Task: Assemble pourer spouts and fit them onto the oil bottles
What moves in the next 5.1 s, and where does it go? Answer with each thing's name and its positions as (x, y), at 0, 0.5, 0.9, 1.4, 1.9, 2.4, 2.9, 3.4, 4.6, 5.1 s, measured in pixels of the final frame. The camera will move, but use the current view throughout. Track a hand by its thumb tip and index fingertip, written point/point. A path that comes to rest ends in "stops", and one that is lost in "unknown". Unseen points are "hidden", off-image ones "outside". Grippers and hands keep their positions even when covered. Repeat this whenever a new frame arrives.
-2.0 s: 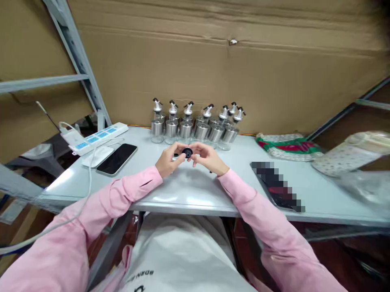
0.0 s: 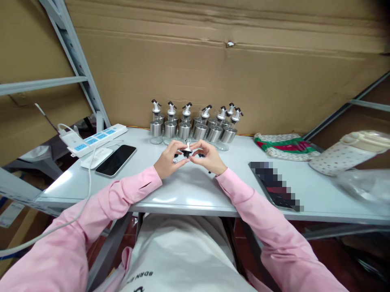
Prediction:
silver pourer spout with black stopper: (187, 150) (185, 152) (186, 152) (184, 154) (183, 153) (183, 159) (183, 159) (181, 158) (183, 157) (187, 159)
black spout lever cap: hidden (204, 154) (203, 154) (204, 164) (201, 158) (190, 154) (189, 154) (188, 154) (188, 153) (192, 153)
left hand: (189, 160)/(188, 149) (187, 160)/(191, 156) (182, 158)/(190, 154) (185, 160)/(189, 156) (184, 159)/(185, 155) (185, 144)/(186, 152) (187, 145)/(187, 156) (187, 145)/(185, 156) (187, 162)/(181, 159) (191, 167)/(184, 160)
right hand: (189, 159)/(191, 152) (208, 148)/(205, 149) (208, 157)/(206, 156) (211, 157)/(209, 157) (203, 161)/(204, 160) (195, 157)/(195, 152) (192, 160)/(192, 155) (191, 158)/(193, 155) (189, 160)/(190, 153) (194, 157)/(191, 150)

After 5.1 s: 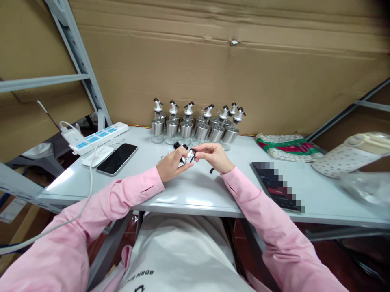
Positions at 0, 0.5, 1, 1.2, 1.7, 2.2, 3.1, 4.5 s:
black spout lever cap: (193, 152) (194, 157) (195, 159) (195, 159) (197, 160) (196, 158) (194, 152) hidden
left hand: (192, 166)/(186, 159) (193, 168)/(188, 162) (194, 172)/(188, 163) (194, 171)/(188, 164) (194, 175)/(188, 166) (193, 170)/(189, 164) (193, 165)/(189, 159) (197, 183)/(201, 171)
right hand: (195, 156)/(192, 150) (196, 157)/(192, 151) (195, 165)/(192, 156) (196, 165)/(194, 157) (198, 165)/(197, 158) (198, 163)/(194, 156) (194, 160)/(190, 151) (219, 110)/(218, 106)

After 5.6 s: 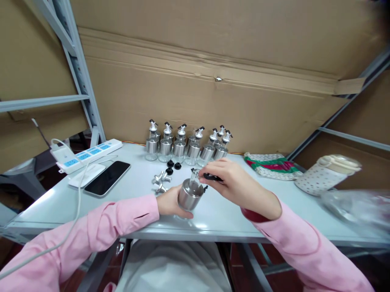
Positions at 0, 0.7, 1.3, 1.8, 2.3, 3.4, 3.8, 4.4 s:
silver pourer spout with black stopper: (210, 176) (203, 166) (197, 175) (195, 181) (199, 173) (211, 133) (214, 136) (214, 136)
black spout lever cap: hidden (207, 157) hidden hidden (201, 164) (212, 126) (215, 130) (215, 130)
steel-sleeved glass oil bottle: (190, 195) (190, 196) (190, 197) (189, 198) (193, 198) (207, 150) stops
silver pourer spout body: (165, 178) (165, 178) (165, 178) (165, 178) (165, 178) (165, 178) (165, 178) (173, 178)
left hand: (194, 219)/(197, 190) (194, 220)/(199, 191) (194, 222)/(198, 195) (194, 221)/(195, 202) (194, 221)/(201, 191) (195, 202)/(192, 188) (194, 209)/(194, 204) (196, 209)/(194, 206)
right hand: (201, 179)/(200, 181) (199, 149)/(199, 141) (190, 163)/(193, 156) (188, 166)/(193, 162) (184, 203)/(193, 171) (202, 153)/(209, 141) (193, 156)/(194, 148) (180, 178)/(179, 179)

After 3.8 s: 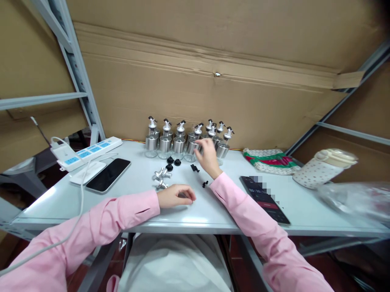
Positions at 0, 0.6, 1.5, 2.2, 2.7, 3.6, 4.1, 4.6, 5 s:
silver pourer spout body: (165, 173) (173, 173) (189, 177) (189, 177) (190, 179) (197, 156) (192, 162) (190, 171) (190, 174)
small black spout insert: (204, 186) (204, 186) (204, 185) (192, 171) hidden hidden hidden hidden hidden
black round spout stopper: (169, 167) (169, 167) (169, 167) (169, 167) (169, 167) (169, 166) (180, 166) (184, 174) (185, 176)
left hand: (194, 204)/(194, 199) (196, 204)/(194, 200) (190, 179)/(191, 185) (185, 177)/(189, 186) (186, 181)/(196, 185) (170, 167)/(173, 160) (180, 170)/(179, 165) (185, 182)/(183, 175) (186, 186)/(183, 176)
right hand: (193, 152)/(194, 145) (180, 174)/(179, 175) (210, 187)/(206, 183) (194, 174)/(191, 172) (196, 176)/(186, 175) (200, 159)/(199, 154) (195, 161)/(194, 158) (191, 169)/(189, 166) (190, 172)/(188, 170)

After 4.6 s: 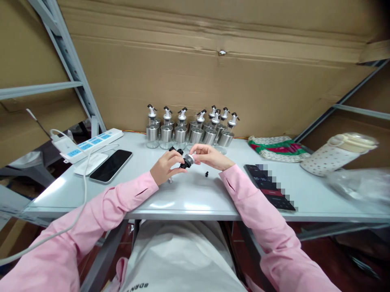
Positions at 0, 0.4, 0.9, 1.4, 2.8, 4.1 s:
silver pourer spout body: (191, 159) (191, 161) (191, 165) (189, 167) (181, 159) (179, 162)
black round spout stopper: (186, 163) (186, 165) (187, 171) (186, 172) (178, 164) (173, 165)
black spout lever cap: hidden hidden hidden hidden (201, 154) (185, 159)
left hand: (187, 171)/(184, 164) (188, 175)/(185, 165) (190, 181)/(193, 165) (191, 179)/(192, 170) (181, 167)/(186, 163) (183, 167)/(179, 160)
right hand: (193, 158)/(191, 155) (192, 161)/(190, 159) (192, 167)/(190, 164) (191, 169)/(189, 166) (203, 157)/(203, 156) (186, 162)/(185, 158)

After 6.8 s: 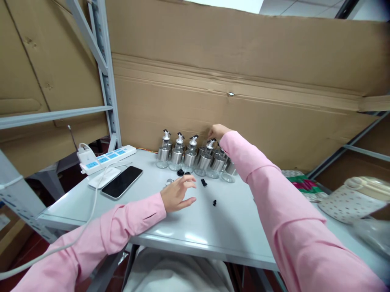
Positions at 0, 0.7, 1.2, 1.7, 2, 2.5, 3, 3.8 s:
silver pourer spout body: hidden (256, 83) (226, 166) (220, 165) (211, 172) (210, 177) stops
black round spout stopper: hidden hidden hidden (216, 173) (208, 179) (207, 185) hidden hidden
black spout lever cap: hidden hidden hidden (225, 154) (215, 161) (212, 168) (214, 172) (210, 168)
steel-sleeved glass oil bottle: hidden (223, 121) (203, 198) (199, 201) (198, 201) (199, 204) (199, 204) (202, 199)
left hand: (194, 198)/(197, 188) (192, 191)/(188, 176) (199, 215)/(195, 175) (199, 214)/(202, 187) (199, 214)/(202, 188) (200, 216)/(202, 191) (199, 216)/(201, 192) (199, 211)/(202, 184)
right hand: (209, 140)/(209, 138) (236, 101)/(240, 99) (217, 178)/(215, 178) (225, 157)/(219, 144) (212, 163)/(211, 148) (219, 165)/(204, 167) (223, 170)/(204, 174) (203, 191)/(209, 166)

